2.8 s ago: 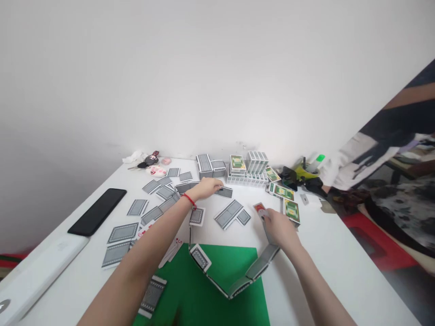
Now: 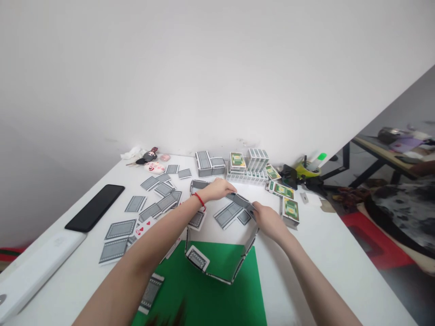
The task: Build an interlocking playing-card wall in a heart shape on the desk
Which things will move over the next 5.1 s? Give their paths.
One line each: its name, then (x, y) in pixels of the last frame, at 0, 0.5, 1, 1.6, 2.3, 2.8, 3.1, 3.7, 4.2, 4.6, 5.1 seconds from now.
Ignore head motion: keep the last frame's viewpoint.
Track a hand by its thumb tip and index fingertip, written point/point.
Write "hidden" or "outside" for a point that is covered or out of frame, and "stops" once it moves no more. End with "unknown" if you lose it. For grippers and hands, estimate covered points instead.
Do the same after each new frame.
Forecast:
interlocked playing-card wall: (238, 270) (238, 271) (239, 270) (244, 264) (246, 265) (244, 263) (244, 263) (238, 257) (233, 263) stops
T-shaped interlocked card piece: (230, 214) (230, 214) (226, 218) (229, 215) (235, 218) (236, 213) (237, 213) (241, 207) (227, 210) (222, 210) (230, 199)
left hand: (232, 192)/(237, 195) (223, 184)/(230, 183) (194, 216)/(198, 198) (202, 225)/(213, 200) (207, 214)/(208, 215) (202, 210)/(205, 209) (198, 228)/(198, 228) (202, 227)/(204, 223) (203, 234)/(207, 226) (203, 232)/(206, 226) (200, 226)/(204, 218)
right hand: (255, 212)/(253, 212) (253, 212)/(256, 210) (239, 223)/(226, 207) (242, 225)/(233, 198) (241, 222)/(240, 213) (242, 214)/(242, 210) (240, 215)/(243, 208) (240, 214)/(241, 207) (224, 222)/(228, 205) (224, 216)/(229, 206) (239, 204)/(242, 192)

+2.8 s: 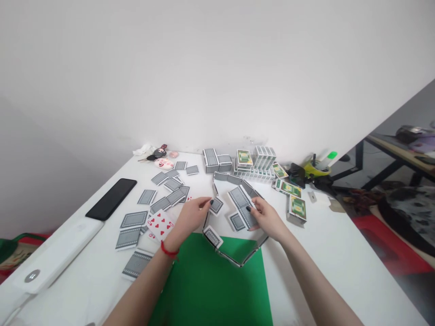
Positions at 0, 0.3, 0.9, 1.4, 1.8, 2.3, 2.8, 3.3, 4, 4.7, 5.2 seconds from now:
interlocked playing-card wall: (249, 255) (249, 255) (244, 249) (239, 255) (238, 255) (239, 253) (239, 254) (239, 254) (241, 254) (246, 189) (246, 188)
T-shaped interlocked card piece: (242, 208) (243, 208) (248, 202) (233, 205) (228, 205) (237, 193) (224, 216) (206, 194) (231, 226) stops
left hand: (209, 204)/(212, 204) (205, 221)/(205, 221) (210, 219)/(211, 217) (211, 226)/(214, 219) (210, 225)/(213, 220) (208, 218)/(211, 212) (215, 220)/(214, 226) (200, 206)/(198, 216) (211, 225)/(212, 218) (208, 220)/(208, 225) (210, 219)/(207, 223)
right hand: (248, 210)/(248, 206) (246, 210)/(249, 204) (246, 209)/(247, 202) (231, 215)/(234, 200) (231, 210)/(235, 201) (245, 199)/(249, 188) (224, 204)/(220, 188) (226, 177)/(227, 186) (229, 225)/(224, 223) (226, 221)/(225, 226) (226, 223)/(225, 227)

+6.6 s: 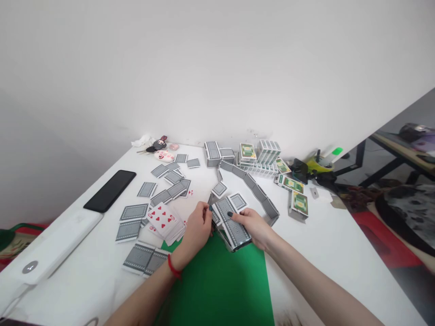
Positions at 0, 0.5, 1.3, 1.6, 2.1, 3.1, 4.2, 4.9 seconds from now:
interlocked playing-card wall: (251, 183) (250, 182) (250, 181) (250, 181) (250, 182) (250, 182) (251, 181) (257, 232)
left hand: (212, 210)/(211, 213) (210, 209)/(210, 212) (211, 208)/(208, 213) (213, 212)/(210, 207) (216, 218)/(213, 204) (214, 221)/(213, 203) (211, 211)/(215, 206) (207, 200)/(205, 184)
right hand: (228, 214)/(225, 216) (226, 213)/(224, 213) (229, 213)/(225, 210) (227, 212)/(224, 212) (225, 205)/(222, 208) (230, 215)/(227, 215) (223, 195)/(216, 180) (220, 175)/(220, 181)

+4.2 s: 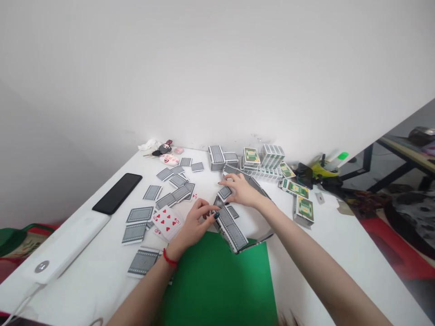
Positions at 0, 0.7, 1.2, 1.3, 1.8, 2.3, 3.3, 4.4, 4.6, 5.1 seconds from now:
interlocked playing-card wall: (255, 186) (259, 238) (259, 237) (259, 236) (257, 187) stops
left hand: (215, 215)/(220, 210) (211, 204)/(210, 188) (223, 201)/(226, 191) (223, 201)/(227, 192) (219, 193)/(221, 196) (219, 192)/(222, 187) (213, 205)/(222, 202) (212, 205)/(216, 209) (212, 204)/(223, 199) (212, 199)/(222, 195)
right hand: (227, 200)/(220, 184) (224, 180)/(224, 186) (230, 189)/(223, 185) (229, 189)/(223, 187) (227, 187)/(227, 185) (229, 209)/(232, 202) (229, 218)/(230, 209) (229, 186)/(228, 189) (227, 192)/(230, 195) (228, 216)/(228, 206)

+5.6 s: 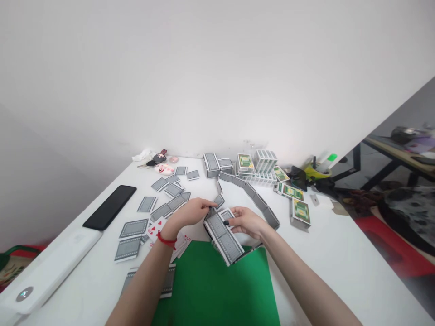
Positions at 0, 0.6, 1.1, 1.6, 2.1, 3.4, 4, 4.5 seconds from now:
T-shaped interlocked card piece: (225, 235) (225, 234) (226, 233) (227, 231) (235, 220) hidden (237, 216) (236, 214)
red hearts playing card: (156, 229) (156, 229) (156, 229) (156, 229) (156, 229) (156, 229) (165, 233) (174, 212)
left hand: (208, 210)/(219, 208) (210, 208)/(218, 199) (217, 200)/(221, 193) (219, 200)/(223, 198) (219, 201)/(224, 199) (175, 210)/(175, 198) (169, 228)/(164, 223) (172, 203)/(174, 204)
right hand: (225, 223)/(225, 217) (224, 225)/(222, 219) (221, 222)/(221, 221) (224, 218)/(223, 219) (233, 210)/(233, 210) unknown

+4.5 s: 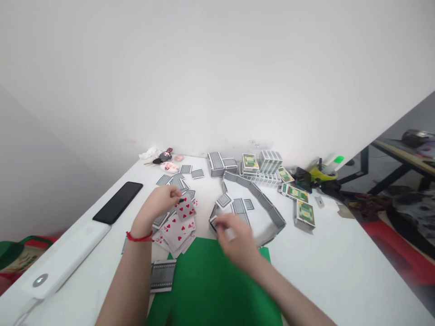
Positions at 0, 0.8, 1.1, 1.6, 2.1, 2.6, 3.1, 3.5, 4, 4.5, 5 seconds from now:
red hearts playing card: (184, 206) (175, 196) (186, 197) (231, 196) (214, 205) (208, 196) (212, 205) (212, 207) (212, 209) (210, 210) (212, 199)
left hand: (178, 200)/(180, 201) (168, 189)/(173, 186) (183, 187)/(184, 185) (206, 198)/(211, 199) (211, 204)/(211, 212) (208, 204)/(210, 205) (209, 203)/(211, 205) (209, 204)/(213, 206) (209, 205)/(213, 207) (204, 212)/(210, 213) (207, 215)/(210, 217)
right hand: (221, 232)/(212, 228) (173, 233)/(168, 219) (201, 213)/(201, 202) (235, 200)/(240, 203) (223, 207)/(222, 213) (221, 193)/(225, 192) (220, 198)/(225, 199) (220, 199)/(221, 198) (217, 198)/(220, 198) (205, 206)/(214, 200) (208, 210)/(214, 203)

